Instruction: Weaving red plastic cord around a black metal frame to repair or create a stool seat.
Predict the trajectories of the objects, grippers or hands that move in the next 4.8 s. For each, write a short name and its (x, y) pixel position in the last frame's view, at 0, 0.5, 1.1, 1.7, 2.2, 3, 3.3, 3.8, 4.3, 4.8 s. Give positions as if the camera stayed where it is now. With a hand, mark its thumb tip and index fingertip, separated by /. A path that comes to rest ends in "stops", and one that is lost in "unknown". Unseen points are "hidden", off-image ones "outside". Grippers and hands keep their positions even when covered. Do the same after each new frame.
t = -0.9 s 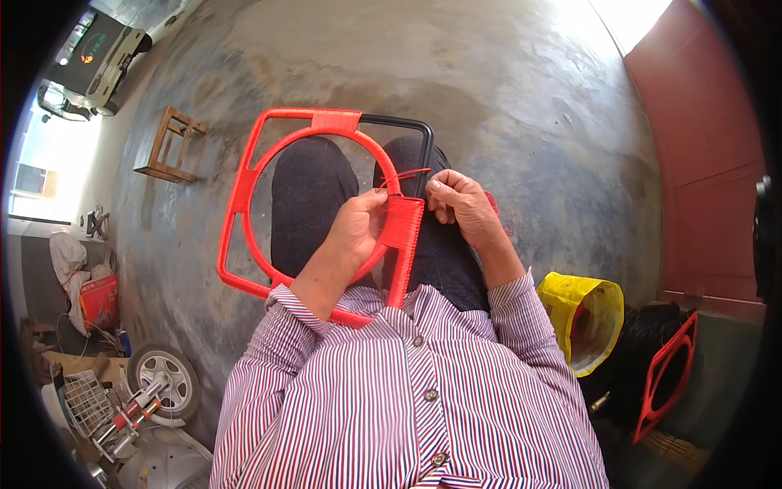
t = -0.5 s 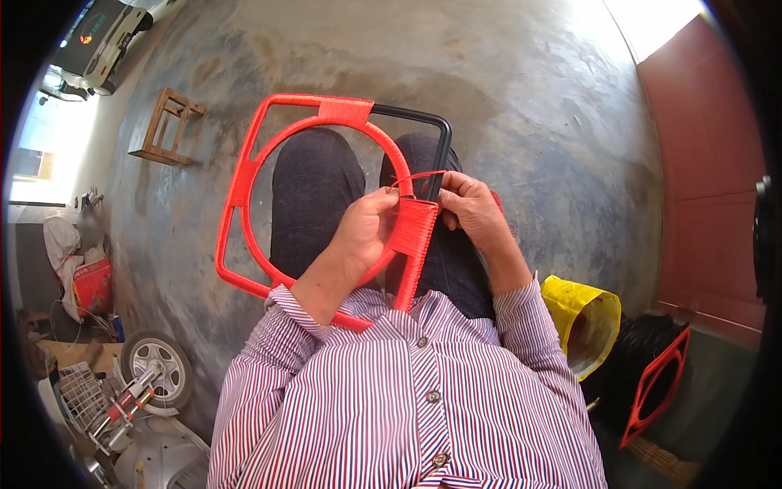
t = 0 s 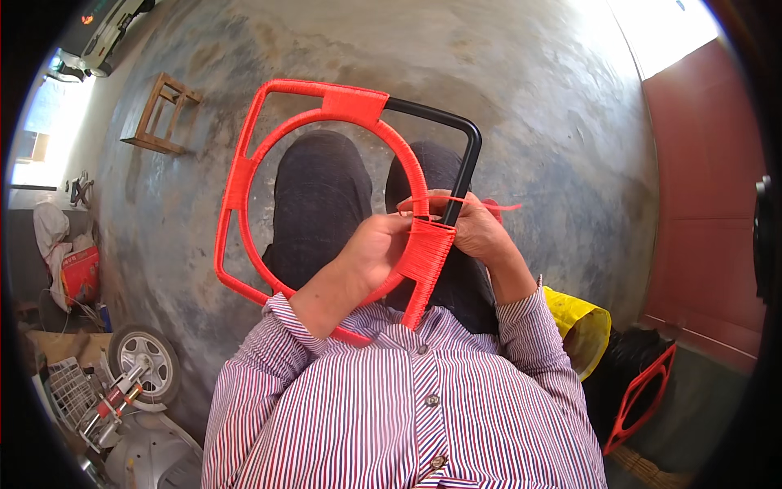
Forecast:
red plastic cord strand: (455, 199) (454, 207) (418, 202) (418, 209) (427, 211) (439, 205) (416, 208) (417, 209) (431, 214) (441, 224)
left hand: (414, 215)/(431, 213) (417, 216)/(433, 210) (396, 205)/(408, 206) (385, 198)/(396, 206) (388, 203)/(397, 208) (391, 205)/(397, 206) (393, 204)/(400, 206) (397, 206)/(405, 208) (427, 217)/(439, 213) (422, 219)/(435, 212)
right hand: (416, 229)/(406, 206) (412, 221)/(407, 207) (448, 209)/(445, 212) (432, 225)/(438, 213) (454, 217)/(453, 213) (493, 209)/(483, 202) (452, 212)/(447, 210) (438, 216)/(434, 209) (433, 232)/(426, 218) (458, 233)/(458, 227)

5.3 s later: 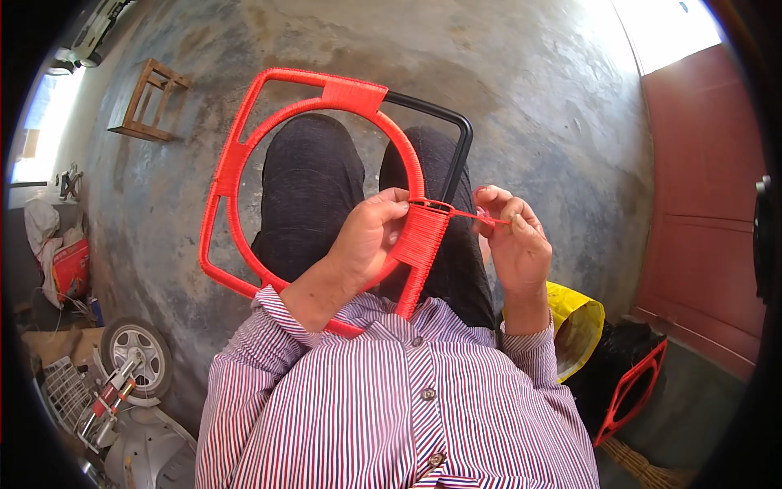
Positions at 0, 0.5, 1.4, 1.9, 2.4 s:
red plastic cord strand: (467, 214) (444, 251) (449, 215) (443, 207) (441, 205)
right hand: (519, 211)/(509, 224) (485, 203)/(489, 233) (443, 221)/(443, 212) (454, 200)/(450, 202) (450, 196)/(446, 204)

